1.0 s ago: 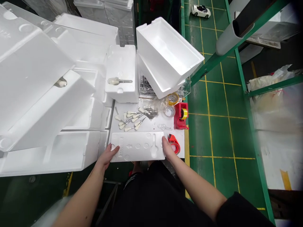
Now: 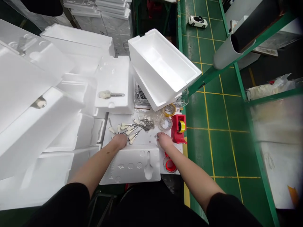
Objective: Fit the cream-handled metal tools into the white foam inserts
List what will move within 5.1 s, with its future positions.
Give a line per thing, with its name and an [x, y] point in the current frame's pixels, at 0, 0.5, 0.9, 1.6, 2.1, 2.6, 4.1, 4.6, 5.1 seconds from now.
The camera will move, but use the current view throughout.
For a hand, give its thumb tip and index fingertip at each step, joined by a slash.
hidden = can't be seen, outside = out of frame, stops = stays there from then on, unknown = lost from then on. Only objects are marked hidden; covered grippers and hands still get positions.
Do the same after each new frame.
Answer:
cream-handled screwdriver: hidden [123, 137] outside outside outside outside hidden hidden [82, 218]
crumpled clear tape scrap: [158, 137] [175, 154] hidden [178, 157] hidden hidden hidden hidden hidden
left hand: [128, 144]/[125, 143] [122, 143]/[121, 144] outside outside outside/[95, 223] outside unknown
right hand: [159, 139]/[159, 137] [172, 159]/[175, 154] unknown

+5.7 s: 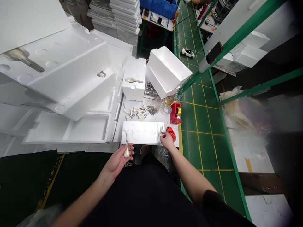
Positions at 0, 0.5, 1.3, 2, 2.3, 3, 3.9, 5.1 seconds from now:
cream-handled screwdriver: [126, 149] [141, 144] [167, 141] [170, 149] [168, 140] [168, 140] [168, 138] [160, 133]
left hand: [128, 145]/[133, 144] [141, 141]/[143, 141] [162, 135]/[162, 136] [159, 135]/[158, 136] [158, 137]/[158, 138] [160, 134]/[159, 135] [159, 135]/[159, 136] [152, 133]/[154, 136]
right hand: [161, 138]/[161, 134] [160, 135]/[159, 134] [166, 146]/[166, 147] [170, 152]/[169, 154] [167, 143]/[167, 145] [167, 141]/[168, 143] [167, 140]/[168, 142] [160, 135]/[161, 137]

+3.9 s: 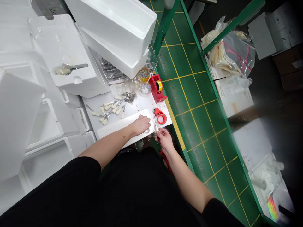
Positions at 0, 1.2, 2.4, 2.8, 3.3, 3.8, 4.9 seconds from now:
cream-handled screwdriver: [156, 129] [146, 126] stops
short clear tape strip: hidden hidden hidden [162, 93] [166, 103] [162, 119] [142, 122]
left hand: [147, 126]/[147, 127] [136, 130]/[141, 131] [153, 115]/[153, 110] [153, 115]/[153, 113] [153, 115]/[154, 114] [161, 130]/[157, 118] [136, 118]/[134, 114]
right hand: [156, 131]/[159, 130] [146, 128]/[149, 129] [168, 97]/[167, 93] [162, 93]/[164, 88] [169, 101]/[168, 101] [165, 118]/[172, 121] [145, 124]/[146, 123]

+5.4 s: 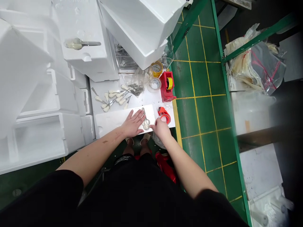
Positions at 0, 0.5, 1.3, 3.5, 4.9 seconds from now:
red handheld tape dispenser: [164, 115] [164, 115] [164, 115] [186, 154] [171, 133]
wide clear tape strip: hidden hidden hidden [136, 173] [158, 179]
left hand: [144, 130]/[145, 115] [113, 128]/[110, 115] [103, 154]/[102, 141] [97, 203]/[96, 184] [153, 184]/[147, 182]
right hand: [151, 126]/[156, 124] [131, 122]/[134, 108] [164, 118]/[170, 111] [203, 171]/[213, 161] [177, 132]/[179, 126]

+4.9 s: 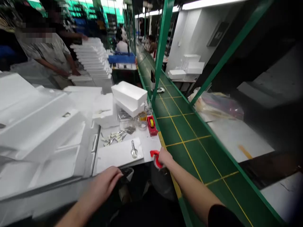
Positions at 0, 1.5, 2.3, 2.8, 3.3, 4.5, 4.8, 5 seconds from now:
white foam lid with moulded recesses: [120, 155] [120, 155] [120, 155] [120, 155] [120, 155] [129, 155] stops
red handheld tape dispenser: [157, 159] [154, 150] stops
wide clear tape strip: [127, 173] [93, 190] outside outside outside [131, 184] [129, 185] [124, 183]
left hand: [121, 172]/[120, 178] [79, 190]/[82, 190] outside outside outside unknown
right hand: [159, 155]/[161, 150] [105, 194]/[109, 194] outside outside outside [134, 185]/[136, 185] [130, 183]/[133, 183] [129, 181]/[132, 182]

